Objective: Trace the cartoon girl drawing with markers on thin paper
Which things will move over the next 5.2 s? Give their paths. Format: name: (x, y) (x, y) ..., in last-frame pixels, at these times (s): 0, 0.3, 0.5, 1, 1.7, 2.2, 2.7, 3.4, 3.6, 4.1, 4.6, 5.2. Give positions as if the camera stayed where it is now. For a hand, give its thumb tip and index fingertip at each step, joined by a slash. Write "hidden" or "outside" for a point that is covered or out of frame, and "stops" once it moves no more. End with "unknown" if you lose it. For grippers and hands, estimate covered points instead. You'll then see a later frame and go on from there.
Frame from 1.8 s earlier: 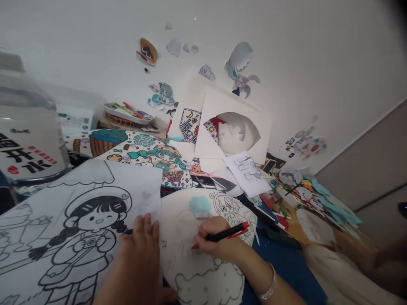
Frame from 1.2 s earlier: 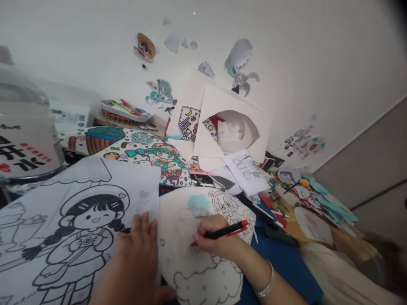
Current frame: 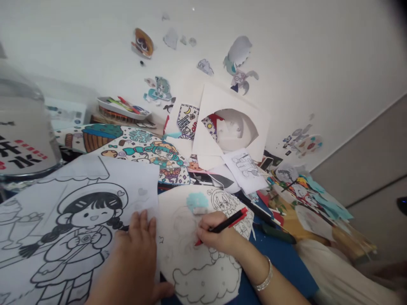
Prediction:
left hand: (166, 274)/(155, 220) (174, 282)/(155, 221) (172, 282)/(154, 221) (163, 272)/(155, 219) (170, 277)/(155, 220) (163, 279)/(153, 221) (165, 276)/(155, 221) (165, 273)/(155, 220) (163, 272)/(154, 219) (164, 273)/(154, 220) (168, 276)/(154, 220) (166, 277)/(155, 221)
right hand: (197, 232)/(210, 239) (194, 239)/(206, 247) (195, 238)/(208, 246) (195, 240)/(209, 245) (196, 238)/(211, 243) (196, 231)/(208, 240) (194, 232)/(207, 240) (194, 232)/(208, 239) (196, 230)/(209, 239) (193, 234)/(207, 241) (191, 235)/(203, 244) (194, 234)/(207, 241)

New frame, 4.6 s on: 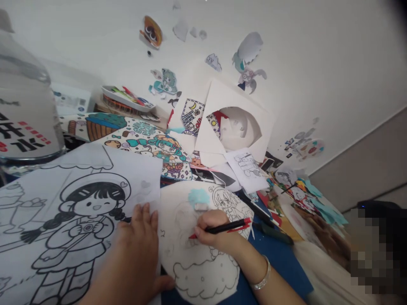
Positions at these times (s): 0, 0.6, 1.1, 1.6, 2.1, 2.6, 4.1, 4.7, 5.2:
right hand: (193, 230)/(204, 239) (196, 229)/(208, 237) (197, 228)/(211, 236) (197, 229)/(210, 237) (196, 231)/(208, 239) (196, 231)/(209, 237) (197, 221)/(208, 231) (192, 231)/(203, 239) (194, 229)/(203, 239)

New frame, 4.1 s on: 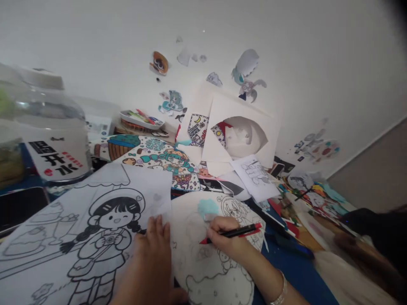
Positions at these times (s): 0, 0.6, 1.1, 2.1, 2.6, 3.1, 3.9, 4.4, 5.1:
red and black mechanical pencil: (230, 234) (227, 242) (228, 240) (235, 232) (240, 224) (225, 240) (241, 229) (241, 227) (245, 228)
left hand: (184, 283)/(170, 225) (176, 278)/(169, 224) (178, 281)/(169, 225) (176, 282)/(168, 226) (173, 275)/(168, 225) (175, 277)/(170, 224) (188, 291)/(170, 227) (186, 289)/(169, 226) (187, 295)/(169, 228)
right hand: (208, 232)/(220, 242) (204, 242)/(215, 251) (205, 241)/(214, 250) (215, 234)/(227, 242) (219, 220)/(226, 231) (202, 244)/(211, 253) (215, 218)/(217, 224) (216, 213)/(216, 211) (217, 215)/(216, 214)

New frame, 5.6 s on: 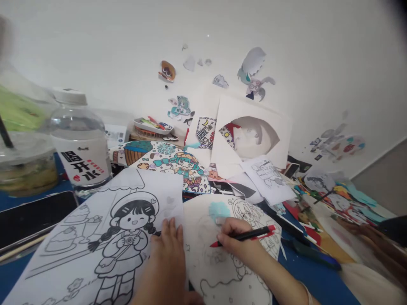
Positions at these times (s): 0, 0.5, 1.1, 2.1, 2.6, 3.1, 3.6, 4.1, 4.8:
left hand: (202, 294)/(182, 228) (200, 294)/(180, 228) (201, 294)/(181, 228) (202, 294)/(182, 228) (204, 295)/(183, 228) (205, 299)/(183, 230) (202, 296)/(182, 228) (195, 284)/(182, 227) (187, 285)/(180, 229)
right hand: (215, 236)/(226, 242) (220, 233)/(230, 243) (217, 232)/(232, 242) (215, 234)/(228, 242) (213, 234)/(227, 243) (218, 234)/(231, 243) (218, 228)/(225, 240) (218, 233)/(229, 244) (217, 236)/(229, 246)

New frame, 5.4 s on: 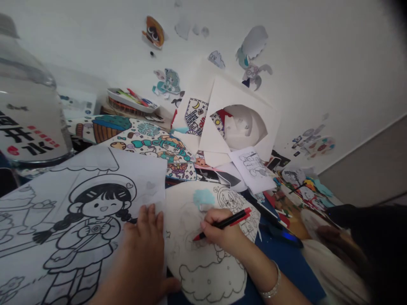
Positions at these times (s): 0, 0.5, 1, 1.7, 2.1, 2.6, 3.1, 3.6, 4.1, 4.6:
red and black mechanical pencil: (221, 225) (222, 223) (222, 223) (253, 212) (253, 227) (235, 235) stops
left hand: (170, 269)/(162, 214) (168, 270)/(161, 214) (170, 271)/(162, 214) (182, 279)/(163, 215) (175, 276)/(162, 215) (169, 268)/(162, 214) stops
right hand: (200, 225)/(211, 235) (201, 222)/(211, 232) (201, 223)/(211, 233) (230, 197)/(229, 203) (230, 213)/(235, 228) (215, 225)/(224, 240) (215, 225)/(222, 241) (214, 228)/(222, 246) (216, 225)/(226, 240) (216, 227)/(225, 246)

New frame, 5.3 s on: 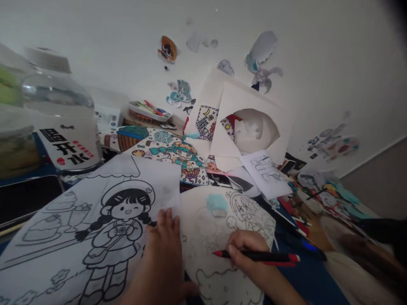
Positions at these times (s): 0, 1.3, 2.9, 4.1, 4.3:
red and black mechanical pencil: (256, 256) (255, 264) (233, 262) (242, 242) (244, 245)
left hand: (180, 277)/(176, 220) (182, 275)/(176, 217) (196, 281)/(178, 220) (187, 274)/(179, 219) (192, 279)/(180, 220)
right hand: (226, 245)/(237, 263) (228, 250)/(240, 269) (235, 301)/(226, 276) (211, 242)/(227, 253) (212, 245)/(222, 253)

